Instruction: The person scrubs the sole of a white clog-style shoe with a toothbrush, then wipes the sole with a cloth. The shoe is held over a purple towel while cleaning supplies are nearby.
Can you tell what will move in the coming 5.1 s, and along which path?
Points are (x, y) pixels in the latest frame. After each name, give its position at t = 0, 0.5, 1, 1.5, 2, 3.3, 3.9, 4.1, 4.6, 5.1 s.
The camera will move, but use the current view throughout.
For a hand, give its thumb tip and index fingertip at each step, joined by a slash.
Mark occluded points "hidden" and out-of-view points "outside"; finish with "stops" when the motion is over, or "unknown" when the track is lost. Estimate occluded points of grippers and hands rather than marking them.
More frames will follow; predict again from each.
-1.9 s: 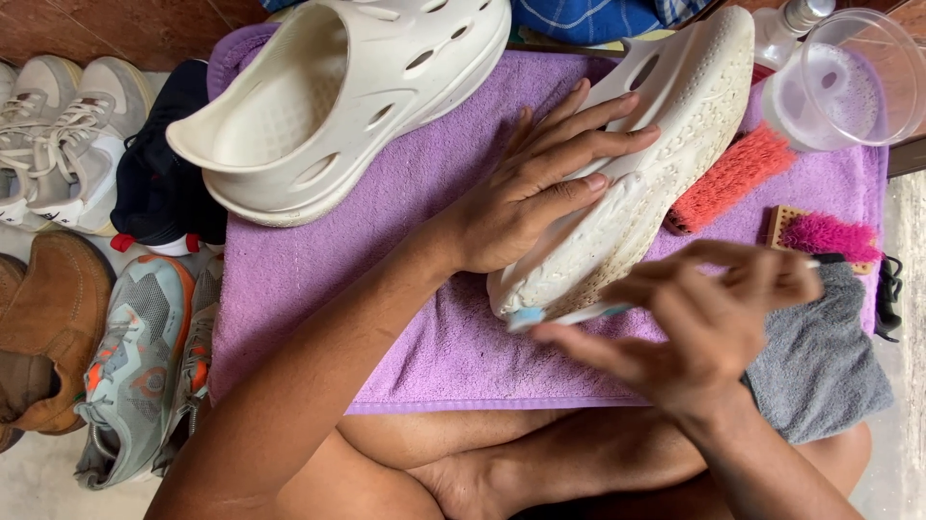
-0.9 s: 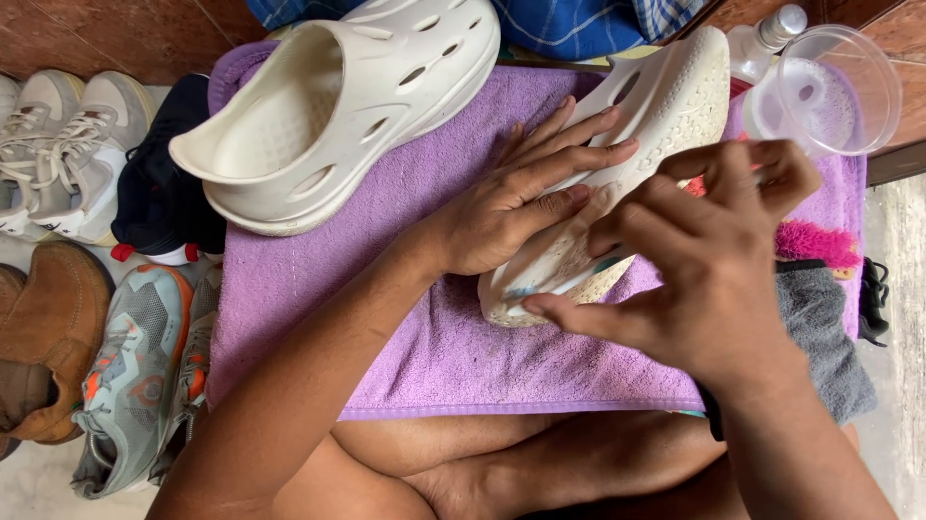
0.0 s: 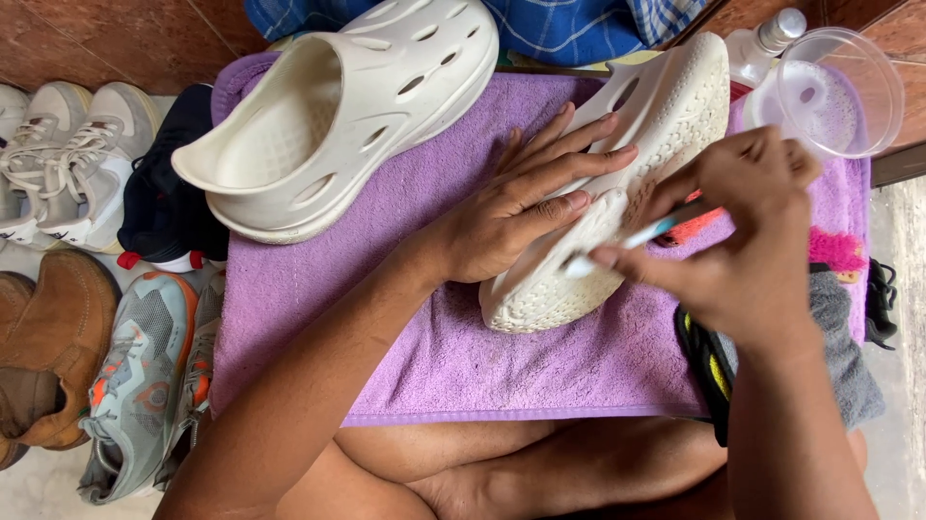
white and teal toothbrush: (658, 228) (686, 222) (644, 285) (749, 247) (885, 88) (772, 236) (658, 290) (653, 284) (671, 261) (663, 259)
right hand: (597, 247)/(646, 232) (639, 230)/(686, 213) (584, 310)/(644, 278) (698, 241)/(755, 230) (910, 104)/(903, 97) (775, 237)/(772, 227) (639, 320)/(640, 284) (601, 308)/(633, 274) (612, 281)/(659, 249) (621, 275)/(656, 252)

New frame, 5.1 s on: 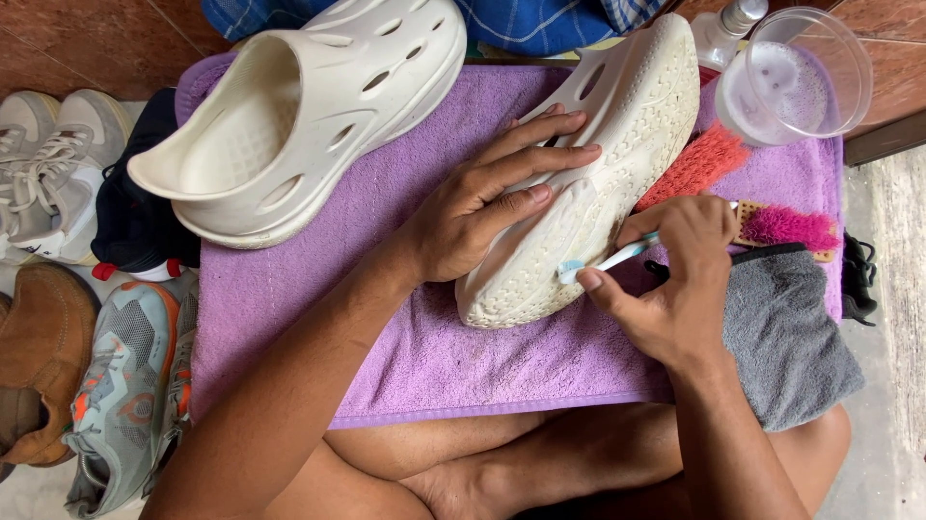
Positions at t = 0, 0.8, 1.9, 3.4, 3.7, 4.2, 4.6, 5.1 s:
white and teal toothbrush: (637, 247) (665, 217) (634, 257) (577, 295) (618, 263) (604, 269) (602, 251) (615, 244)
right hand: (594, 265)/(630, 241) (601, 233)/(648, 220) (569, 283)/(623, 251) (491, 310)/(587, 297) (527, 299)/(618, 273) (518, 292)/(609, 263) (541, 283)/(594, 237) (537, 271)/(603, 244)

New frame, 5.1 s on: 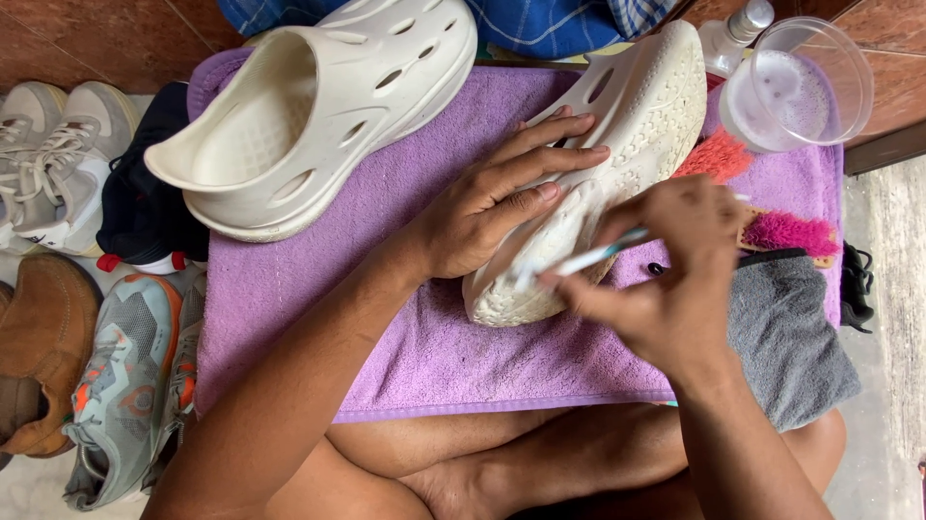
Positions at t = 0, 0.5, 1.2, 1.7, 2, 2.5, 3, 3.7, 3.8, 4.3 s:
white and teal toothbrush: (619, 244) (680, 193) (629, 244) (649, 233) (652, 237) (667, 229) (579, 296) (581, 311) (561, 320) (599, 308)
right hand: (543, 270)/(607, 244) (610, 192)/(655, 190) (571, 257)/(618, 237) (573, 255)/(619, 242) (569, 262)/(625, 249) (592, 252)/(650, 234) (518, 310)/(587, 281) (504, 323)/(579, 311) (497, 328)/(558, 316) (522, 325)/(595, 310)

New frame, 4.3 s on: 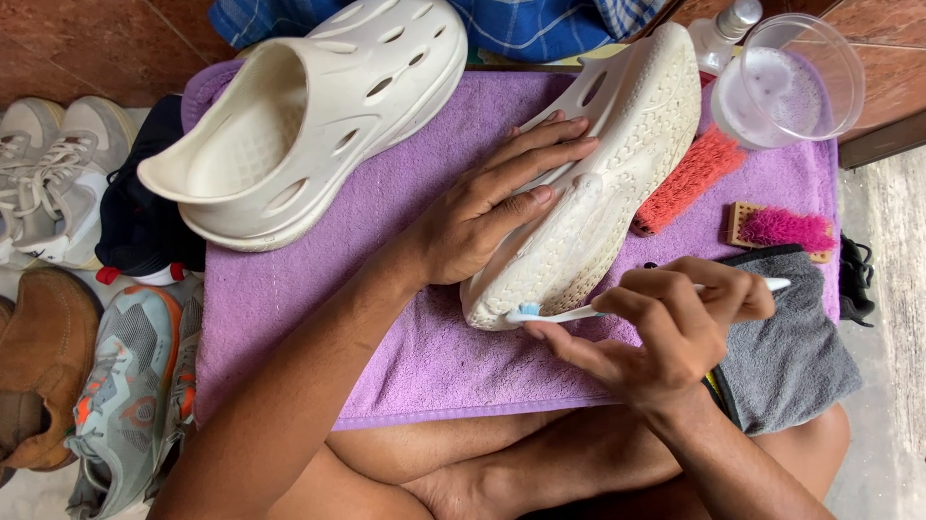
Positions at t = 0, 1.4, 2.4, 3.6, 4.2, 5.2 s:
white and teal toothbrush: (596, 309) (669, 234) (630, 246) (638, 255) (655, 241) (705, 197)
right hand: (519, 327)/(592, 311) (596, 260)/(679, 227) (587, 258)/(657, 222) (584, 282)/(666, 247) (606, 248)/(679, 230) (640, 186)/(701, 196)

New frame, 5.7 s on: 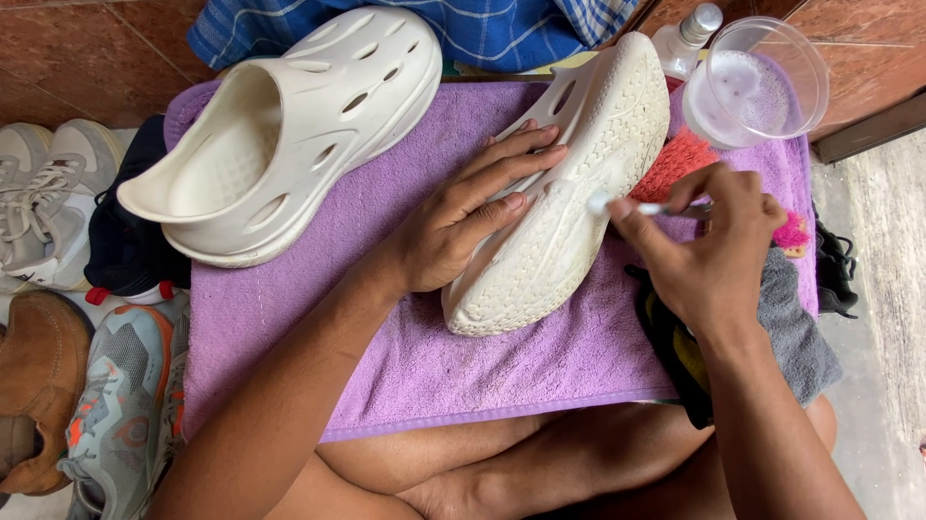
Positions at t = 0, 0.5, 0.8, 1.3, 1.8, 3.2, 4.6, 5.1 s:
white clog shoe: (569, 192) (569, 193) (568, 190) (568, 192) (568, 191) (553, 186) (576, 166) (570, 183)
white and teal toothbrush: (673, 209) (685, 216) (681, 219) (676, 226) (635, 284) hidden (669, 291) (669, 291)
gray and yellow cloth with black trim: (789, 332) (789, 332) (789, 332) (789, 332) (789, 332) (651, 233) (526, 281) (539, 400)
left hand: (524, 199)/(563, 152) (523, 200)/(562, 153) (522, 199)/(561, 152) (524, 200)/(562, 153) (524, 199)/(554, 151) (518, 201)/(499, 122) (510, 227)/(509, 132) (499, 188)/(509, 129)
right hand: (611, 218)/(669, 218) (622, 224)/(678, 227) (621, 227)/(680, 225) (617, 234)/(677, 228) (598, 307)/(588, 284) (623, 234)/(655, 166) (510, 349)/(494, 261) (554, 416)/(501, 413)

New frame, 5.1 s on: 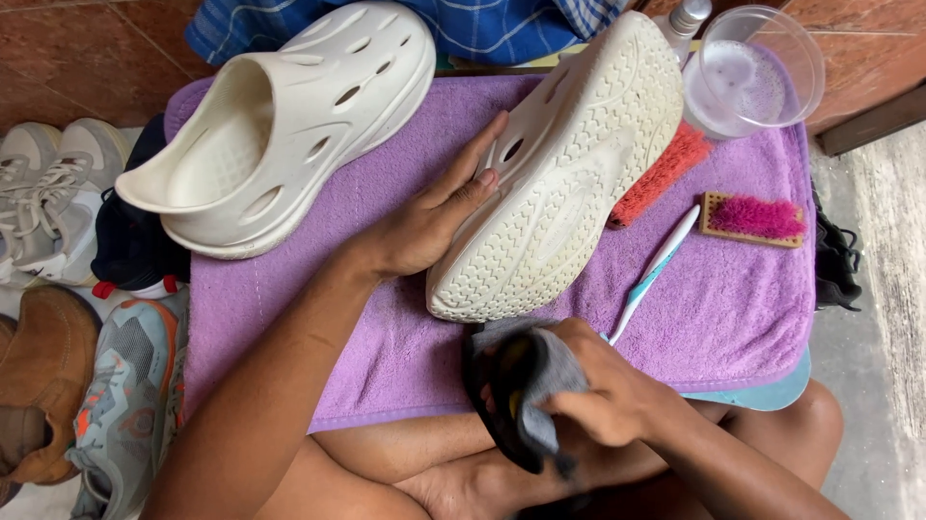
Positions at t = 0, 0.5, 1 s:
white clog shoe: (560, 176) (559, 162) (559, 149)
gray and yellow cloth with black trim: (524, 387) (820, 265) (542, 260)
left hand: (489, 182)/(500, 124) (472, 161)/(490, 109) (465, 153)/(489, 104)
right hand: (538, 402)/(491, 403) (730, 327)/(787, 312) (521, 322)/(502, 248)

